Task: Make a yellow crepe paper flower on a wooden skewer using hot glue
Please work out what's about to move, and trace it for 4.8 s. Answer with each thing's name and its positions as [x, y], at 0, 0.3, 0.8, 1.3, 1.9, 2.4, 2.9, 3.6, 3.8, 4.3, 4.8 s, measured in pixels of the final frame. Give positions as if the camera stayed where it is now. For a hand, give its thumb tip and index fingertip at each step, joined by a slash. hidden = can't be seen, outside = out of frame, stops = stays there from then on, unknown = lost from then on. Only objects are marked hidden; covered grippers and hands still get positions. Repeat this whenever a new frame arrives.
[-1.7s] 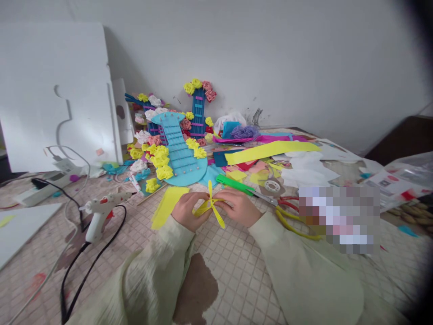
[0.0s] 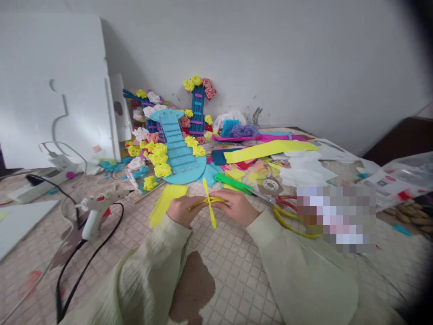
yellow crepe paper flower: [208, 201] [210, 202] [210, 201] [210, 202] [209, 204] [210, 200] [214, 192] [210, 200] [212, 202] [214, 212] [216, 213]
left hand: [207, 203]/[207, 201] [208, 204]/[208, 203] [207, 203]/[208, 201] [209, 204]/[209, 203] [208, 204]/[208, 206] [212, 209]/[207, 188] [202, 194]/[203, 185] [203, 195]/[201, 191] [206, 197]/[202, 194] [220, 217]/[220, 207] [220, 219]/[221, 207]
right hand: [212, 204]/[207, 197] [213, 202]/[209, 201] [214, 200]/[209, 200] [212, 202]/[209, 201] [213, 203]/[209, 204] [214, 199]/[209, 197] [220, 194]/[213, 196] [247, 206]/[250, 203] [252, 205]/[254, 208] [226, 213]/[221, 197] [223, 210]/[221, 207]

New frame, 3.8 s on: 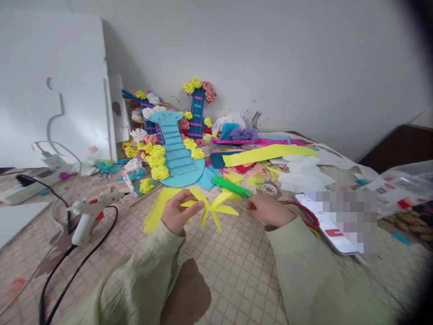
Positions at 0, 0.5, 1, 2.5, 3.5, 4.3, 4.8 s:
yellow crepe paper flower: [210, 207] [212, 218] [213, 219] [212, 223] [207, 229] stops
thin wooden skewer: hidden [236, 200] [234, 205] [226, 208] [228, 209] [232, 210] [232, 209]
left hand: [203, 202]/[199, 198] [217, 224]/[218, 213] [217, 225]/[218, 213] [213, 214]/[212, 206] [211, 213]/[211, 211] stops
right hand: [250, 211]/[252, 214] [224, 220]/[219, 202] [221, 217]/[219, 213] [222, 209]/[217, 211] [220, 213]/[217, 207] [220, 211]/[211, 209] [221, 212]/[210, 213]

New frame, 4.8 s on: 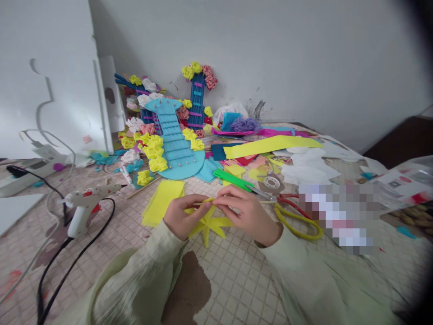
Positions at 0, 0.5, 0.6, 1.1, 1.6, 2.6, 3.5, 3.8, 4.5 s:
yellow crepe paper flower: [207, 222] [206, 221] [207, 221] [210, 221] [208, 219] [211, 207] stops
left hand: [211, 204]/[212, 203] [209, 205]/[209, 202] [210, 207]/[212, 203] [212, 208]/[213, 202] [210, 205]/[212, 201] [211, 206]/[208, 191] [215, 208]/[207, 190] [216, 207]/[206, 188] [213, 202]/[205, 188]
right hand: [222, 205]/[210, 207] [220, 206]/[215, 202] [217, 209]/[215, 201] [217, 206]/[219, 199] [217, 205]/[217, 202] [220, 201]/[220, 193] [220, 201]/[220, 195] [219, 203]/[220, 195] [218, 206]/[221, 200]

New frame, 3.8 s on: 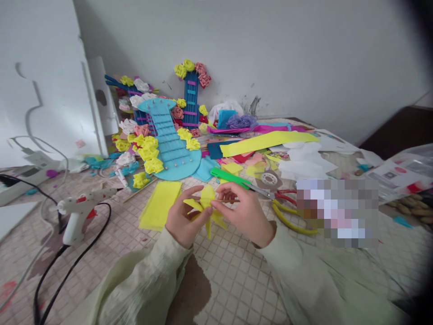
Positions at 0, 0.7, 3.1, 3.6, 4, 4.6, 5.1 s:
white hot glue gun: [78, 212] [78, 212] [110, 275] [176, 260] [175, 256] [177, 255] [183, 256]
left hand: [213, 207]/[202, 188] [209, 202]/[201, 188] [129, 274]/[139, 253] [164, 268]/[171, 250] [155, 266]/[167, 249] [156, 265]/[169, 251] [162, 265]/[174, 252]
right hand: [215, 202]/[216, 195] [214, 205]/[218, 200] [214, 207]/[213, 210] stops

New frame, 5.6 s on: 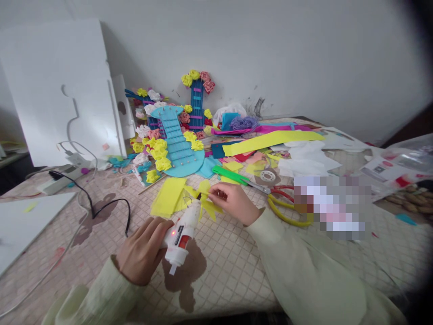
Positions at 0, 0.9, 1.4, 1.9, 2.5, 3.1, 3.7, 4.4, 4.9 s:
white hot glue gun: [181, 233] [176, 234] [87, 201] [87, 204] stops
left hand: [164, 237]/[174, 228] [164, 240]/[172, 227] [103, 205]/[94, 210] unknown

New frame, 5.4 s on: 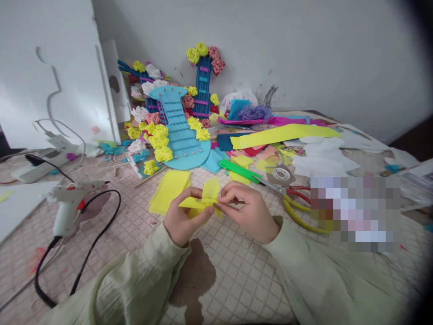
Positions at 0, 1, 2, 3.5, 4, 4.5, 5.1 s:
yellow crepe paper flower: [206, 200] [206, 198] [204, 198] [212, 219] [215, 218] stops
thin wooden skewer: [233, 203] [233, 200] [243, 188] [236, 201] [238, 200] [238, 201] [242, 202]
left hand: [215, 208]/[207, 201] [210, 201]/[206, 197] [210, 200]/[207, 193] [216, 203]/[220, 201] [219, 210]/[224, 201] [217, 206]/[223, 205] [219, 211]/[226, 213]
right hand: [218, 203]/[223, 208] [219, 202]/[220, 199] [232, 191]/[230, 192] [222, 203]/[212, 201] [221, 201]/[217, 201] [220, 202]/[216, 206] [222, 201]/[217, 202]

